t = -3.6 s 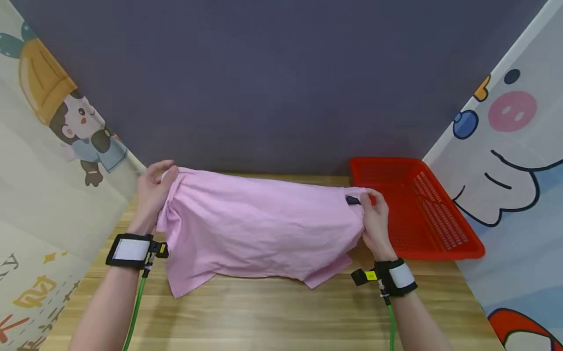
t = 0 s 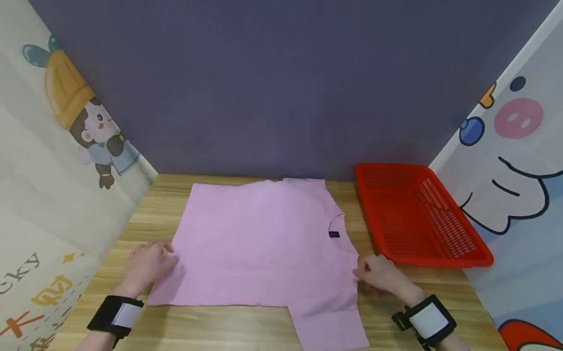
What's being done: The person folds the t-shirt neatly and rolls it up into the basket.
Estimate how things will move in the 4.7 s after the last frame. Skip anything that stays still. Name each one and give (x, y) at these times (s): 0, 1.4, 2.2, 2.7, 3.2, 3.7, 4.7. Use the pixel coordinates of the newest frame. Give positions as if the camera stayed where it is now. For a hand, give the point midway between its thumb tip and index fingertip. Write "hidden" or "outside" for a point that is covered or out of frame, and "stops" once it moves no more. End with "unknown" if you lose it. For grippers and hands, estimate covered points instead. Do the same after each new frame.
left hand: (176, 261) (226, 260) (194, 294) (179, 315) (169, 309) (164, 309) (158, 309)
right hand: (359, 278) (335, 274) (358, 306) (363, 318) (364, 316) (363, 313) (364, 309)

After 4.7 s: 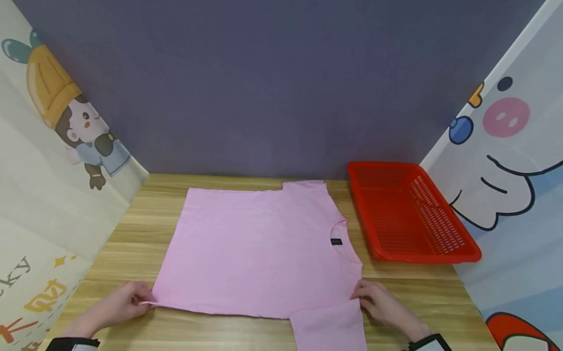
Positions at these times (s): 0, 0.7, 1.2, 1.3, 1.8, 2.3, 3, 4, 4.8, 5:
pink t-shirt: (263, 253) (260, 251) (260, 245) stops
left hand: (151, 311) (145, 303) (149, 273) (152, 270) (160, 260) (161, 258) (164, 258) (181, 276) stops
right hand: (357, 306) (357, 299) (357, 279) (357, 275) (355, 266) (355, 268) (355, 267) (352, 303) (330, 227) (325, 227)

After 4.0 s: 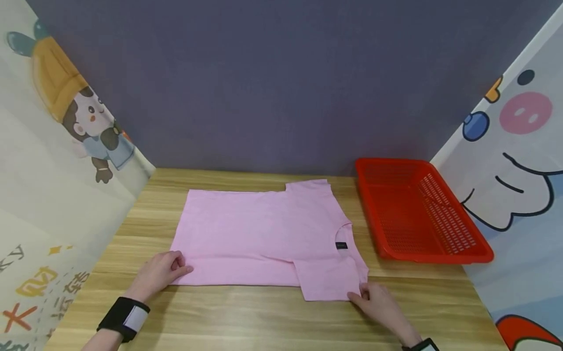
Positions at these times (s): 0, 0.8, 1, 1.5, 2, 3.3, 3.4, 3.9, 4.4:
left hand: (187, 271) (187, 272) (187, 272) (196, 256) (209, 256) (209, 261) (208, 262) (207, 266) (204, 247)
right hand: (358, 302) (336, 224) (332, 224) (345, 269) (335, 270) (336, 280) (335, 280) (336, 280) (336, 274)

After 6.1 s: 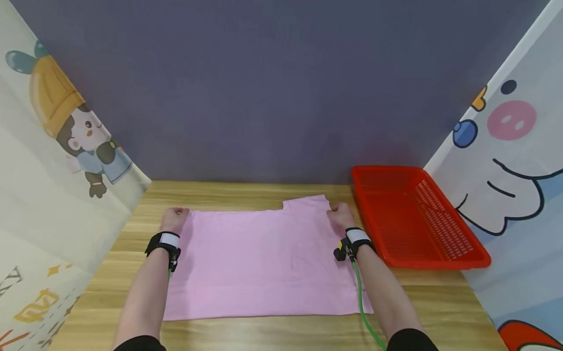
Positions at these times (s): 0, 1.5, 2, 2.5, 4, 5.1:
pink t-shirt: (262, 261) (260, 260) (259, 259) (259, 265) (260, 274) (260, 274)
left hand: (183, 211) (177, 208) (173, 211) (169, 222) (167, 242) (168, 251)
right hand: (332, 212) (335, 210) (337, 210) (343, 222) (334, 221) (340, 235)

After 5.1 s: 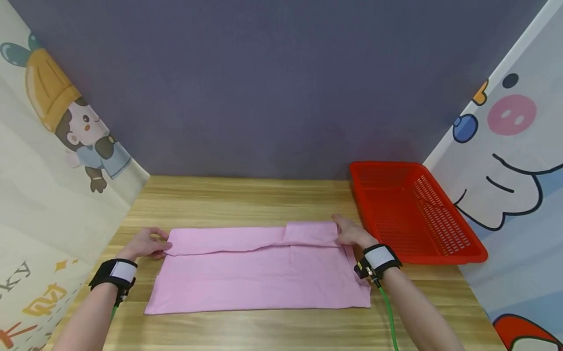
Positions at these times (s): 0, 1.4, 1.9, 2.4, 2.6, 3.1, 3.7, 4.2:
left hand: (167, 245) (197, 253) (197, 253) (197, 253) (198, 253) (199, 249) (175, 235) (177, 235)
right hand: (337, 231) (340, 214) (331, 213) (333, 257) (342, 284) (345, 259) (344, 227) (346, 228)

